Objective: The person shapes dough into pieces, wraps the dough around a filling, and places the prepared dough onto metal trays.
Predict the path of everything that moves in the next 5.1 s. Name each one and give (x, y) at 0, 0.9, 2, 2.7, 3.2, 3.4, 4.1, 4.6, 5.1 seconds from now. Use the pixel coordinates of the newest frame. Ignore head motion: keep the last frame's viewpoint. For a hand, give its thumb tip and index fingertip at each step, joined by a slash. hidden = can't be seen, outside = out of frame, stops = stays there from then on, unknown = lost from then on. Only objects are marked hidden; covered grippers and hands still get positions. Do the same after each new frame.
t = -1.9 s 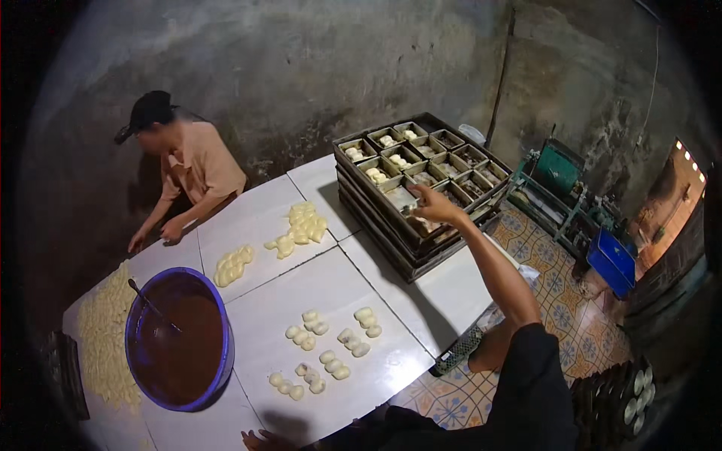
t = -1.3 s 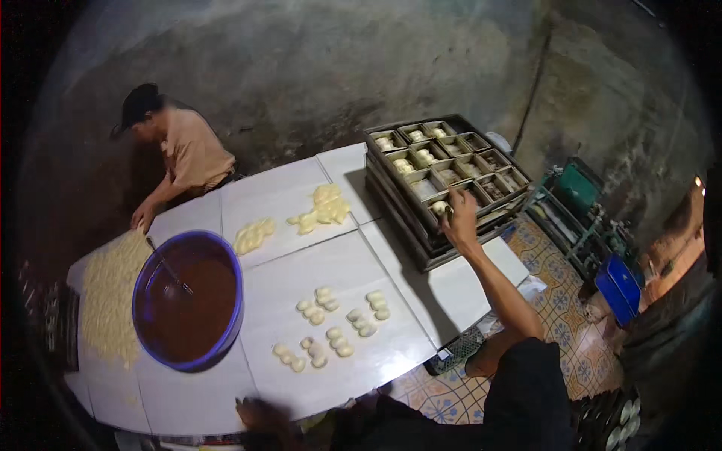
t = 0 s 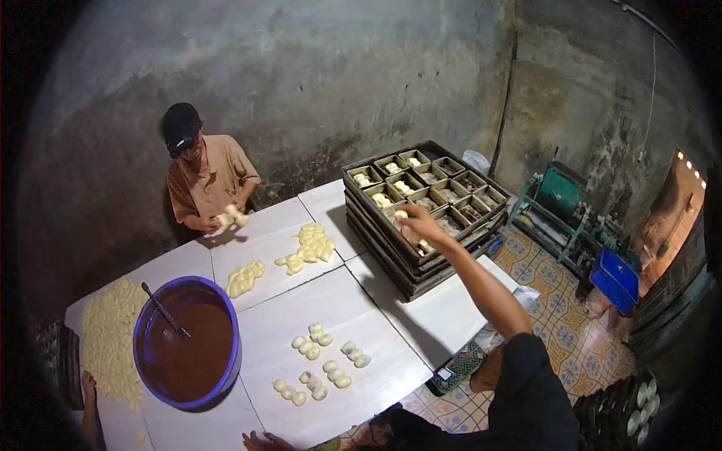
cluster of filled dough balls: (355, 354) (353, 351) (442, 225) stops
cluster of filled dough balls: (336, 374) (336, 374) (336, 374) (360, 338) (426, 202) stops
cluster of filled dough balls: (320, 334) (320, 334) (320, 334) (320, 334) (320, 334) (320, 334) (315, 330) (354, 310) (468, 207)
left hand: (263, 432)/(254, 434) (260, 439)/(251, 438) (264, 434)/(252, 435) (259, 434)/(247, 434) (260, 438)/(248, 439) (262, 444)/(250, 446) (260, 440)/(252, 439) (250, 442)/(243, 442) (221, 436)/(216, 431)
right hand: (397, 216)/(396, 203) (351, 370)/(339, 344) (437, 243)/(434, 223) (369, 344)/(350, 328) (425, 208)/(422, 176) (434, 213)/(425, 188) (314, 335)/(312, 319) (363, 296)/(347, 298) (466, 210)/(466, 199)

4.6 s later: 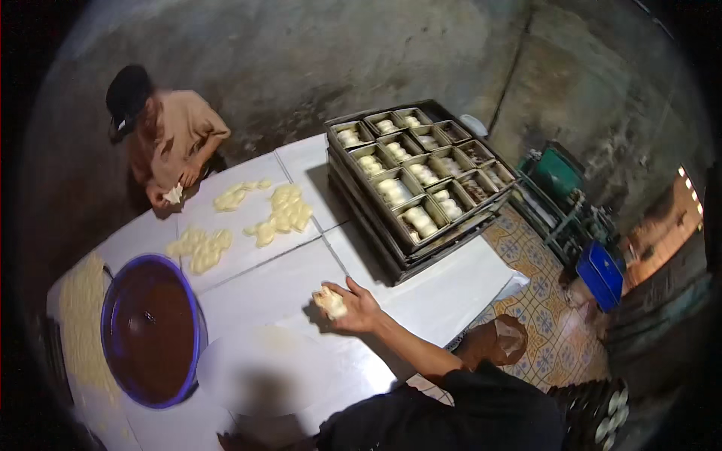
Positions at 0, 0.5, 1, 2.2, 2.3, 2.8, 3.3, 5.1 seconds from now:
cluster of filled dough balls: (331, 302) (470, 184) (474, 186) stops
cluster of filled dough balls: (286, 380) (286, 380) (286, 380) (334, 315) (397, 225) (452, 159) hidden hidden
left hand: (225, 434)/(219, 434) (197, 427)/(191, 421) (214, 418)/(206, 413) (232, 431)/(221, 430) (234, 433)/(223, 432) (236, 434)/(225, 432) (234, 428)/(222, 426) (259, 420)/(243, 424)
right hand: (342, 280)/(323, 282) (467, 185)/(468, 172) (472, 188)/(477, 181) (361, 307)/(317, 288) (434, 210)/(395, 193) (451, 154)/(455, 135) (428, 164)/(427, 149) (380, 230)/(366, 226)

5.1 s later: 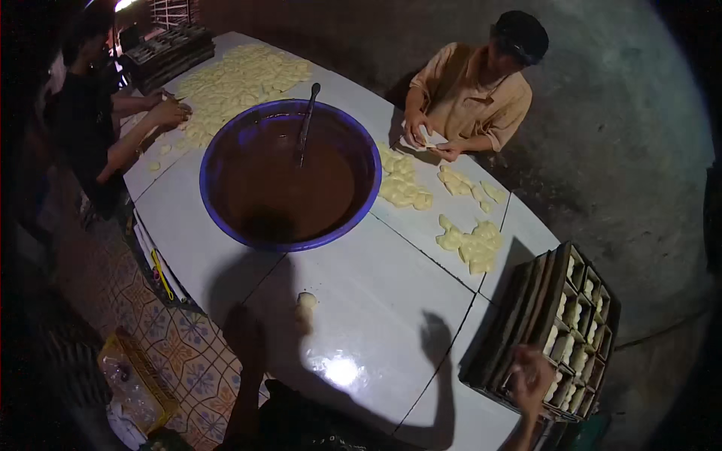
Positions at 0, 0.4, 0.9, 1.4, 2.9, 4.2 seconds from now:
cluster of filled dough balls: (306, 312) (306, 315) (380, 390) (583, 417) (584, 399) hidden
right hand: (526, 360)/(522, 345) (313, 339)/(296, 305) (402, 387)/(381, 368) (602, 406)/(586, 405) (577, 404)/(585, 393) (410, 416)/(419, 403)

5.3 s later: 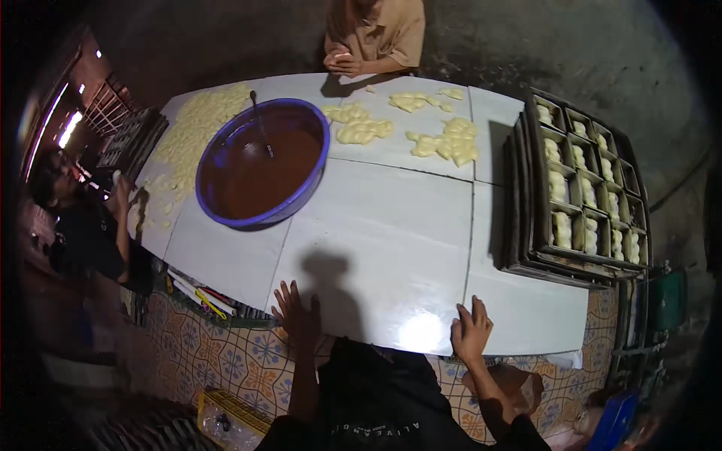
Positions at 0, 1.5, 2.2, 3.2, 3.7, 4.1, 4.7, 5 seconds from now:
small pale dough piece: hidden hidden (312, 272) (326, 267) (319, 284) (300, 253) (321, 264) (317, 265)
small pale dough piece: hidden hidden hidden hidden (376, 293) (403, 277) stops
small pale dough piece: hidden hidden (322, 289) (309, 247) stops
left hand: (313, 294)/(292, 279) (196, 188)/(192, 188) (319, 271)/(322, 250) (341, 285)/(340, 247) (319, 288)/(324, 275) (283, 236)/(317, 243) (334, 272)/(334, 258) (309, 257)/(331, 257)
right hand: (457, 319)/(461, 303) (441, 312)/(454, 304) (326, 271)/(332, 258) (352, 265)/(350, 256) (364, 286)/(366, 290) (394, 281)/(410, 264) (337, 260)/(335, 255) (311, 270)/(321, 249)

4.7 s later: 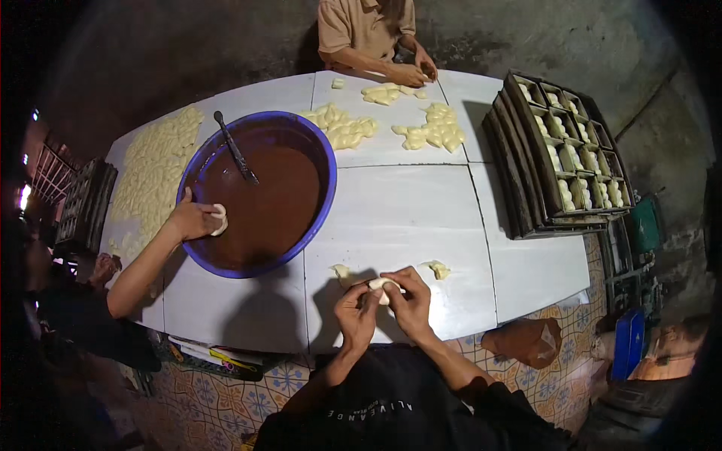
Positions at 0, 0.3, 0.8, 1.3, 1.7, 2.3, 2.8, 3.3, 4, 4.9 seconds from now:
small pale dough piece: (381, 290) (386, 294) (299, 227) (361, 265) (382, 283) (389, 288) (394, 292) stops
small pale dough piece: (438, 269) (438, 269) (438, 269) (438, 269) (438, 269) (438, 269) (424, 275) (379, 288) (300, 229) (382, 294)
left hand: (384, 291)/(378, 276) (359, 285)/(379, 277) (290, 188)/(305, 207) (331, 251)/(350, 248) (376, 287)/(377, 283) (368, 299)/(362, 272) (370, 295)/(372, 284) (374, 291)/(378, 288) (298, 211)/(300, 228) (379, 287)/(371, 277)
right hand: (387, 279)/(380, 273) (370, 299)/(365, 273) (382, 284)/(376, 249) (375, 273)/(372, 264) (386, 283)/(384, 271) (388, 296)/(382, 282) (416, 280)/(416, 267) (381, 284)/(372, 266) (380, 285)/(380, 246) (384, 287)/(381, 280)

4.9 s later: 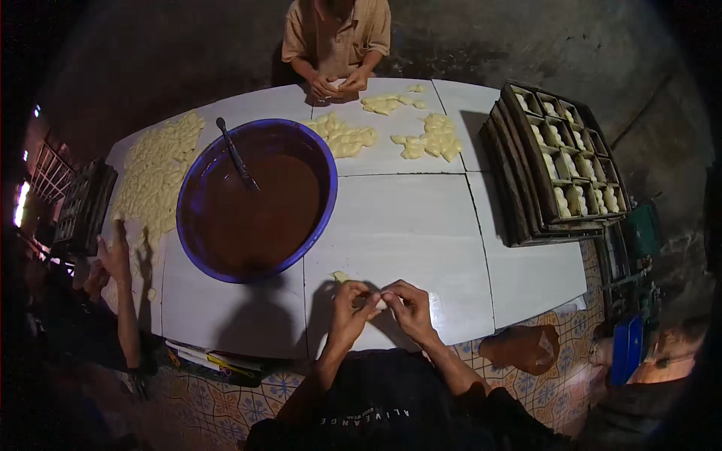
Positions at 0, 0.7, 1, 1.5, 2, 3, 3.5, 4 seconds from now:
small pale dough piece: (381, 300) (393, 287) hidden hidden hidden hidden hidden (395, 296)
small pale dough piece: (341, 277) (365, 281) (376, 283) (381, 303) (294, 248) (377, 297) (393, 293) (397, 287)
left hand: (379, 294)/(370, 284) (350, 287)/(341, 267) (373, 287)/(352, 257) (359, 286)/(372, 284) (289, 201)/(288, 212) (370, 290)/(369, 290) (356, 298)/(345, 277) (316, 312)/(318, 309)
right hand: (383, 293)/(380, 287) (408, 286)/(399, 268) (378, 289)/(374, 273) (363, 310)/(359, 278) (376, 293)/(377, 248) (372, 297)/(370, 288) (394, 297)/(389, 276) (399, 285)/(398, 276)

